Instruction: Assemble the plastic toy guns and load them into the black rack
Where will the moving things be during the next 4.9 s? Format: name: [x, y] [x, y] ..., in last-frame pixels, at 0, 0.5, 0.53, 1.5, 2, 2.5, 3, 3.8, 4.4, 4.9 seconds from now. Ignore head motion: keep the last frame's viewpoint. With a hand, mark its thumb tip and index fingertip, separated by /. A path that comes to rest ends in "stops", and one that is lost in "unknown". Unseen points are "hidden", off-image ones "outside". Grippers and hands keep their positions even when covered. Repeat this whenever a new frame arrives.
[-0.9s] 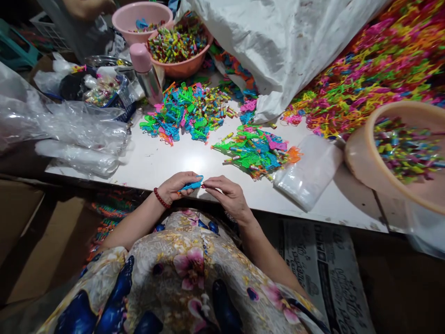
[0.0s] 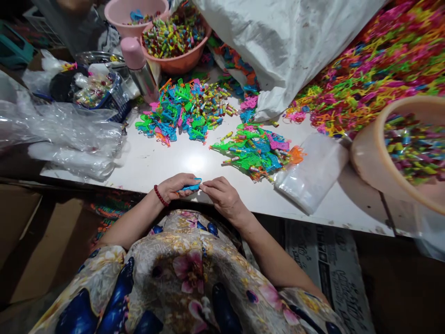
green and blue toy gun: hidden hidden hidden hidden [185, 144] [181, 158] [173, 168] [179, 178] [182, 178] [217, 148]
yellow striped toy barrel: hidden hidden hidden hidden hidden [222, 112] [195, 156] [200, 176] [200, 180] [231, 154]
left hand: [204, 183]/[197, 186] [207, 179]/[204, 175] [207, 179]/[204, 176] [196, 143]/[201, 134] [182, 149]/[187, 147] [183, 161]/[178, 156] [173, 156]/[170, 161] [184, 165]/[180, 169] [186, 164]/[180, 171] [175, 145]/[174, 154]
right hand: [207, 191]/[196, 188] [207, 193]/[202, 186] [206, 193]/[202, 185] [244, 143]/[243, 135] [229, 111]/[228, 107] [216, 119]/[215, 119] [189, 160]/[193, 159] [191, 177]/[190, 173] [191, 181]/[189, 180] [227, 160]/[228, 153]

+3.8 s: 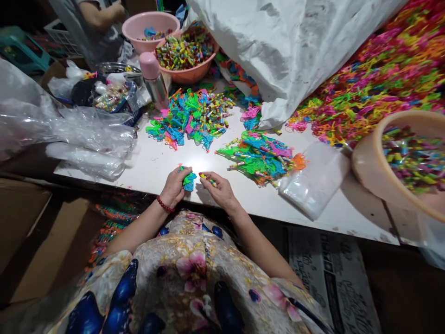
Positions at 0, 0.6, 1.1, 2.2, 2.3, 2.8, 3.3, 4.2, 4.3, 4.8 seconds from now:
green and blue toy gun: [188, 180] [190, 181] [224, 153] [219, 153] stops
yellow striped toy barrel: [208, 179] [208, 182] [238, 158] hidden hidden hidden hidden hidden hidden hidden
pink plastic toy gun: hidden hidden [174, 146] [176, 148] [180, 154] [195, 176] [197, 182] [197, 187] [199, 189] [200, 191]
green striped toy barrel: hidden hidden hidden [216, 184] [217, 185] [220, 187] [214, 186] [214, 193] stops
left hand: [194, 168]/[189, 172] [196, 167]/[189, 174] [185, 148]/[183, 157] [182, 152]/[174, 148] [185, 158]/[178, 154] [204, 173]/[198, 173] [207, 180]/[202, 185] [205, 186]/[201, 188] [206, 188]/[203, 190] [206, 190]/[206, 192]
right hand: [200, 179]/[198, 176] [200, 183]/[197, 182] [235, 164]/[235, 158] [207, 183]/[204, 182] [208, 182]/[204, 181] [209, 183]/[205, 181] [209, 188]/[207, 183] [213, 195]/[210, 190] stops

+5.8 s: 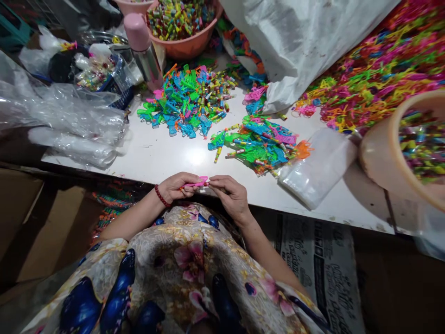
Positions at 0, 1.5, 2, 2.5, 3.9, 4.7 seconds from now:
pink plastic toy gun: [198, 183] hidden [244, 154] stops
blue toy gun with orange trigger: hidden [175, 121] [162, 117] [168, 120] [205, 154] [208, 159]
left hand: [203, 182]/[203, 184] [178, 126]/[175, 121] [174, 118]/[166, 117] [177, 126]/[170, 115] [209, 148]/[200, 159] [214, 152]/[204, 163]

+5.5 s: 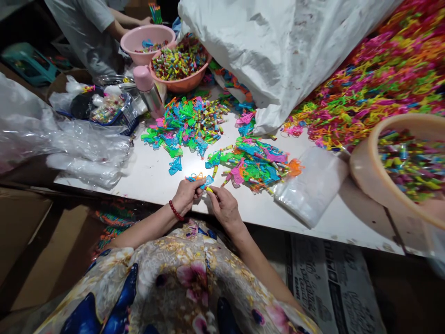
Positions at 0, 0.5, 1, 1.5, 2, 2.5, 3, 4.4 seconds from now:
blue plastic toy gun: [175, 166] [175, 161] [173, 175] [178, 179] [192, 188] [195, 193] [196, 191] hidden
dark toy barrel: hidden hidden [216, 127] [217, 143] [210, 183] [211, 187] [211, 186] hidden
left hand: [210, 177]/[203, 186] [181, 166]/[175, 162] [181, 170]/[176, 169] [185, 170]/[181, 171] [199, 176]/[192, 180] [201, 179]/[195, 184] [201, 175]/[193, 182] unknown
right hand: [210, 193]/[206, 188] [237, 161]/[239, 153] [216, 139]/[216, 133] [215, 146]/[212, 140] [204, 185]/[202, 179] [206, 187]/[203, 182] [207, 187]/[203, 183] [252, 150]/[247, 141]

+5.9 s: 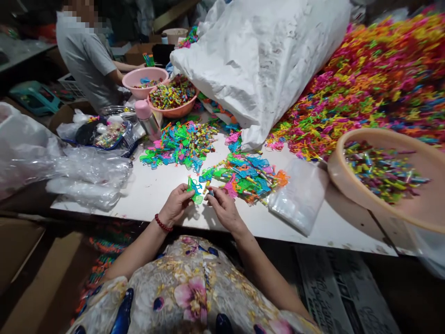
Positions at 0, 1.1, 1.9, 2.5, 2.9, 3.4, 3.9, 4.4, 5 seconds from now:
green plastic toy gun: [195, 190] [200, 191] [197, 196] [198, 195] [199, 196] [200, 197] [201, 199] [202, 200] [199, 196]
silver-blue toy barrel: [211, 192] [216, 195] [217, 191] [208, 205] stops
left hand: [197, 191]/[192, 190] [198, 187]/[196, 189] [203, 192]/[199, 194] [202, 192]/[198, 197] [201, 193]/[198, 197] [202, 194]/[198, 197] [202, 196]/[199, 198] [203, 199]/[200, 200] [202, 192]/[199, 200]
right hand: [208, 195]/[204, 188] [211, 196]/[209, 194] [214, 193]/[211, 195] [206, 208]/[202, 202] [207, 210]/[202, 203] [208, 209]/[204, 203] [210, 211]/[203, 204] [210, 212]/[201, 206] [205, 209]/[202, 203]

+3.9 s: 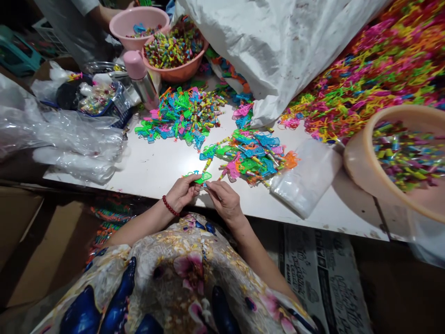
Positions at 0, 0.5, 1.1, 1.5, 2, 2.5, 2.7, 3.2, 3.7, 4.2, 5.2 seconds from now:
blue plastic toy gun: hidden hidden [198, 141] [198, 141] [198, 140] [186, 138] [178, 147] [183, 167] [191, 174] [200, 180] [204, 201]
magenta toy barrel: hidden hidden hidden hidden hidden hidden hidden [208, 170] [227, 187] [224, 181] [213, 189]
left hand: [202, 175]/[198, 177] [203, 178]/[200, 179] [202, 170]/[198, 178] [204, 172]/[199, 181] [201, 145]/[200, 145] [191, 147]/[189, 146] [184, 153]/[179, 150] [192, 167]/[188, 166] unknown
right hand: [209, 190]/[203, 183] [209, 191]/[201, 185] [204, 188]/[202, 182] [205, 188]/[203, 186] [243, 158]/[243, 150] [208, 123]/[207, 122] [210, 128]/[207, 123] [209, 172]/[205, 165] [213, 189]/[217, 185] [219, 184]/[217, 172] [211, 191]/[206, 186]

